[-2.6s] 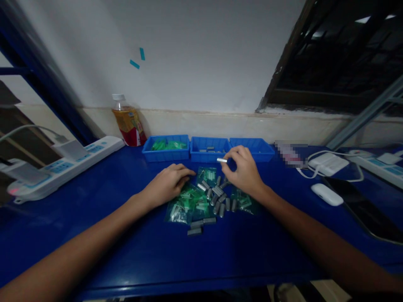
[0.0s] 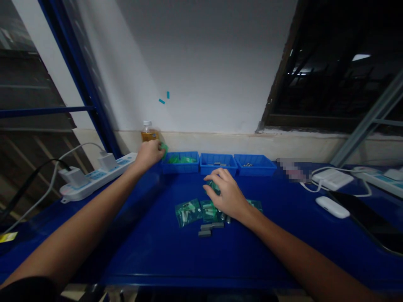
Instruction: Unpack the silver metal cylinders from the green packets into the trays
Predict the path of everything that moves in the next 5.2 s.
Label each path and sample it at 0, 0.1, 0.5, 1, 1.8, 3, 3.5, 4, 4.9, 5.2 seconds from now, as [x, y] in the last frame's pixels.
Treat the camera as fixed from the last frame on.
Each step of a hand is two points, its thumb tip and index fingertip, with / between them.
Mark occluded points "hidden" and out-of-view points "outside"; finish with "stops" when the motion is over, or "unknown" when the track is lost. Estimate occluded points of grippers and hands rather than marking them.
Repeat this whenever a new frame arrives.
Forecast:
green plastic packet: [164, 149] [167, 156] [178, 159] hidden hidden hidden hidden hidden hidden hidden
green plastic packet: [188, 212] [188, 212] [187, 213] [210, 178] [212, 165] [175, 155] [176, 152] [176, 152] hidden hidden
silver metal cylinder: hidden hidden hidden hidden hidden [211, 192] [211, 192] [211, 192] [216, 186] [218, 187]
left hand: [165, 152]/[163, 151] [169, 155]/[166, 155] [181, 157]/[175, 156] [210, 171]/[209, 180] [208, 160]/[208, 165] [177, 156]/[171, 159] [200, 172]/[201, 169] [209, 192]/[213, 192] [214, 188]/[216, 191] [214, 191]/[218, 186]
right hand: [206, 186]/[204, 183] [202, 192]/[201, 187] [190, 215]/[185, 196] [217, 183]/[211, 184] [216, 181]/[207, 172] [236, 178]/[233, 176] [238, 184]/[233, 182] [233, 187]/[228, 183] [220, 190]/[219, 186] [221, 188]/[220, 192]

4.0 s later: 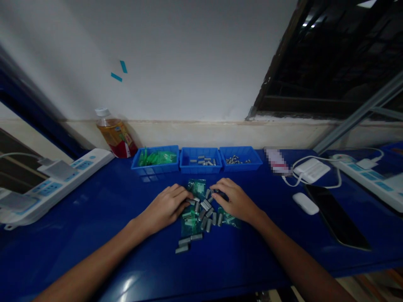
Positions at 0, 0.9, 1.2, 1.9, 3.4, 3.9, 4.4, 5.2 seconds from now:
silver metal cylinder: [191, 201] [194, 200] [196, 201] [202, 161] [217, 161] [218, 159] [211, 168] [196, 191]
left hand: [188, 202]/[193, 200] [192, 204]/[195, 205] [193, 206]/[196, 201] [194, 200]/[199, 193] unknown
right hand: [214, 195]/[210, 189] [198, 206]/[197, 200] [199, 204]/[200, 205] [202, 164]/[204, 166] [219, 159]/[218, 157] [222, 155]/[220, 157] [212, 168]/[209, 172] [200, 193]/[198, 195]

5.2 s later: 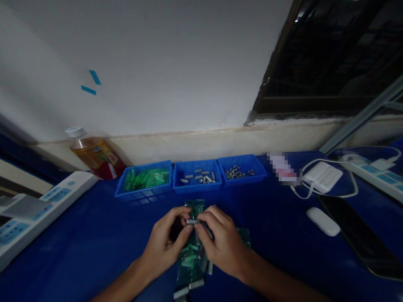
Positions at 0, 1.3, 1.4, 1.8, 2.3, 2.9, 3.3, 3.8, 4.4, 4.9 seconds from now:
green plastic packet: [195, 207] [195, 207] [195, 207] [183, 208] [194, 215] [188, 209] [93, 169] [124, 177] [121, 172] [131, 173]
left hand: [189, 225]/[191, 216] [192, 225]/[194, 205] [192, 225]/[193, 202] [183, 217]/[180, 198] [184, 233]/[199, 227] [183, 212]/[185, 210] [91, 170]/[89, 160] [127, 180]/[123, 177] [119, 176]/[113, 176] [130, 176]/[129, 164]
right hand: [198, 225]/[196, 227] [183, 174]/[180, 175] [183, 173]/[181, 173] [188, 194]/[189, 196] [197, 212]/[202, 209] [198, 229]/[182, 230] [202, 232]/[187, 230] [195, 232]/[187, 231] [186, 247]/[182, 239] [185, 253]/[180, 243]

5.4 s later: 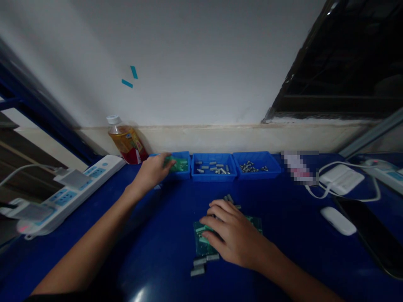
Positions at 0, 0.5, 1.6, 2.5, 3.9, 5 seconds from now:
green plastic packet: [203, 238] [203, 238] [208, 219] [201, 205] [203, 208] [216, 201]
left hand: [174, 161]/[171, 155] [180, 165]/[179, 157] [193, 209]/[202, 208] [197, 223]/[202, 213] [192, 220]/[199, 216] [208, 222]/[215, 210]
right hand: [205, 234]/[201, 226] [205, 248]/[197, 223] [213, 222]/[203, 218] [212, 213]/[205, 209] [209, 211]/[207, 211] [222, 201]/[215, 200]

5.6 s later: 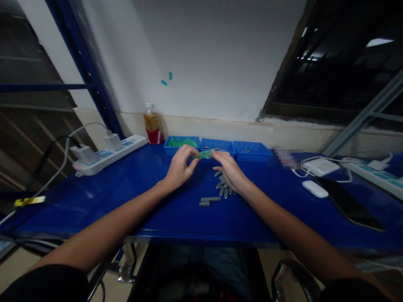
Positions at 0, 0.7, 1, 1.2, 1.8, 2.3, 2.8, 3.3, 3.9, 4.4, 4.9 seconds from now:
green plastic packet: [205, 155] [195, 152] [205, 152] [216, 136] [223, 125] [197, 130] [188, 141] hidden hidden hidden hidden
silver metal cylinder: [205, 200] [205, 200] [205, 200] [205, 200] hidden hidden hidden [196, 161] [200, 157] [197, 160] [200, 163]
silver metal cylinder: [205, 204] [205, 204] [205, 204] [205, 204] [202, 182] stops
left hand: [200, 158]/[199, 158] [191, 152]/[194, 153] [198, 162]/[206, 157] [210, 176]/[213, 168] [200, 190]/[201, 179] [198, 185]/[197, 182] [188, 167]/[191, 169] [196, 156]/[193, 159] [200, 163]/[200, 161] [195, 157]/[196, 168] [198, 161]/[198, 163]
right hand: [210, 152]/[205, 155] [199, 162]/[197, 152] [204, 151]/[203, 154] [216, 139]/[214, 142] [225, 128]/[224, 125] [198, 132]/[197, 126] [189, 139]/[192, 140] [193, 168]/[195, 163] [202, 157]/[203, 167] [202, 161]/[199, 165] [202, 162]/[201, 158]

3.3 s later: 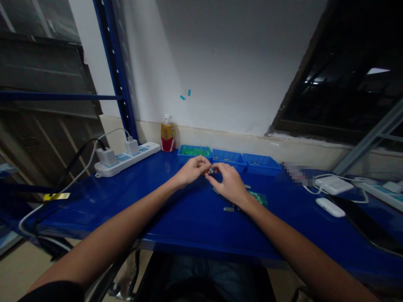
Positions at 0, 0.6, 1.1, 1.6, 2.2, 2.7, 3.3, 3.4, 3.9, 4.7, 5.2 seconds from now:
silver metal cylinder: [210, 169] [215, 166] [211, 169] [214, 173] [212, 177] [214, 177] [217, 160] [216, 160] hidden hidden hidden
silver metal cylinder: [216, 190] [216, 190] [216, 190] [216, 190] [216, 190] [216, 190] [211, 187] [211, 187] [211, 184] [215, 178] [214, 178]
left hand: [212, 164]/[208, 167] [216, 171]/[215, 169] [211, 166]/[211, 176] [213, 170]/[212, 171] [213, 174]/[215, 171] [212, 172]/[213, 178] [213, 185]/[217, 186] [212, 184]/[216, 186] [214, 181]/[216, 183] [213, 176]/[216, 172] [212, 174]/[215, 173]
right hand: [208, 176]/[210, 172] [218, 165]/[217, 176] [217, 170]/[214, 173] [217, 171]/[215, 166] [221, 169]/[217, 169] [220, 168]/[217, 167] [219, 157]/[217, 159] [219, 158]/[217, 159] [217, 156]/[217, 157] [220, 174]/[217, 176] [219, 174]/[216, 176]

